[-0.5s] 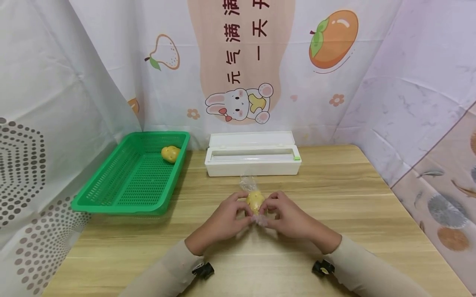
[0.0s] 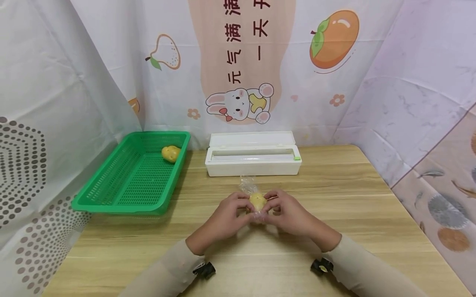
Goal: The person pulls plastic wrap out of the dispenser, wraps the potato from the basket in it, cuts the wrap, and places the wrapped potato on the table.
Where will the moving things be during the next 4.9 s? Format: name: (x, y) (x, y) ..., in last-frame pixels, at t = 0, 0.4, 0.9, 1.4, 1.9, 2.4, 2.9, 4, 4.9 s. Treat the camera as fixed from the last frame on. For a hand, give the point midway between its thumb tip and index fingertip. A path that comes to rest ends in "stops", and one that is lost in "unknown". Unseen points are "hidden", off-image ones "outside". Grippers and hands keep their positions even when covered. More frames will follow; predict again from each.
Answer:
yellow potato in plastic wrap: (257, 202) (257, 206) (257, 211) (256, 212) (256, 213) (257, 215) (255, 215) (258, 214) (261, 212)
left hand: (254, 219) (252, 214) (249, 211) (249, 205) (252, 210) (252, 208) (249, 203) (243, 221) (239, 201)
right hand: (259, 220) (262, 215) (261, 213) (261, 209) (260, 210) (260, 210) (261, 208) (256, 204) (260, 203)

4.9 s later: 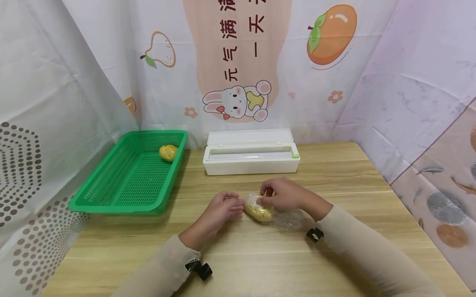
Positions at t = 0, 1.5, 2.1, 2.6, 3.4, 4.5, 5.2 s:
yellow potato in plastic wrap: (259, 210) (256, 203) (256, 201) (256, 202) (256, 205) (256, 209) (256, 213)
left hand: (237, 200) (246, 224) (254, 226) (252, 225) (251, 210) (254, 203) (251, 204)
right hand: (258, 202) (270, 219) (265, 226) (262, 220) (260, 213) (256, 203) (256, 203)

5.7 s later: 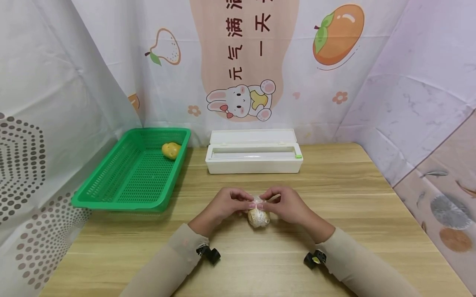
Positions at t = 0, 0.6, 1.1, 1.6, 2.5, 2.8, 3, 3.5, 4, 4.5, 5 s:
yellow potato in plastic wrap: (258, 214) (258, 212) (257, 208) (256, 208) (255, 204) (255, 202) (254, 199) (254, 196) (253, 198) stops
left hand: (253, 205) (252, 203) (251, 198) (249, 200) (246, 199) (246, 197) (245, 195) (245, 190) (244, 187) (245, 190) (247, 194)
right hand: (258, 205) (258, 203) (258, 199) (258, 199) (258, 201) (259, 199) (259, 198) (260, 192) (260, 193) (258, 195) (258, 197)

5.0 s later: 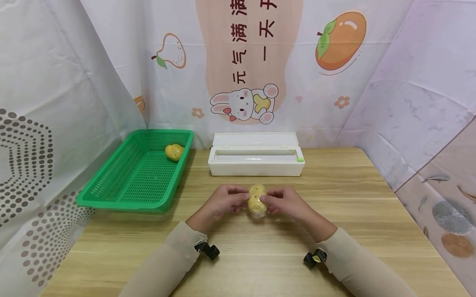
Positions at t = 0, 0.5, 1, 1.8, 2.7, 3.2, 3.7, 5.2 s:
yellow potato in plastic wrap: (257, 201) (258, 204) (259, 204) (261, 204) (278, 201) (292, 199) (309, 197) (335, 192)
left hand: (249, 196) (248, 199) (250, 199) (251, 200) (269, 197) (278, 185) (289, 180) (320, 181)
right hand: (260, 199) (262, 201) (265, 199) (267, 199) (284, 196) (299, 193) (317, 191) (345, 187)

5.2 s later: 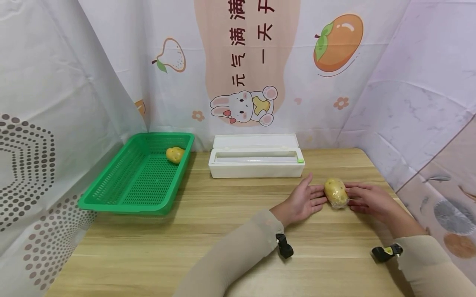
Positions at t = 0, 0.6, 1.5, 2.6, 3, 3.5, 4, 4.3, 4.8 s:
left hand: (320, 182) (319, 184) (280, 180) (220, 161) (220, 161) (220, 163) (219, 161) stops
right hand: (345, 188) (351, 181) (315, 171) (295, 161) (290, 162) (290, 163) (289, 160) (289, 157) (290, 156)

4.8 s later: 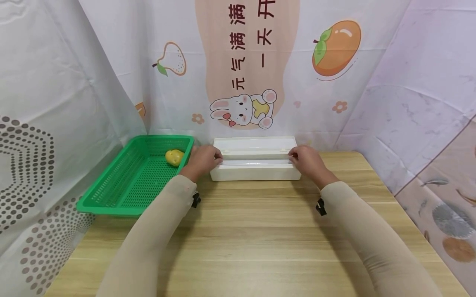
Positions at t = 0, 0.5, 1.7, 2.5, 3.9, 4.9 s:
clear plastic wrap sheet: (255, 161) (256, 158) (257, 154) (257, 149) (257, 142) (259, 137)
left hand: (220, 161) (217, 157) (214, 147) (211, 138) (207, 119) (206, 108)
right hand: (289, 158) (292, 158) (297, 147) (300, 138) (307, 120) (316, 108)

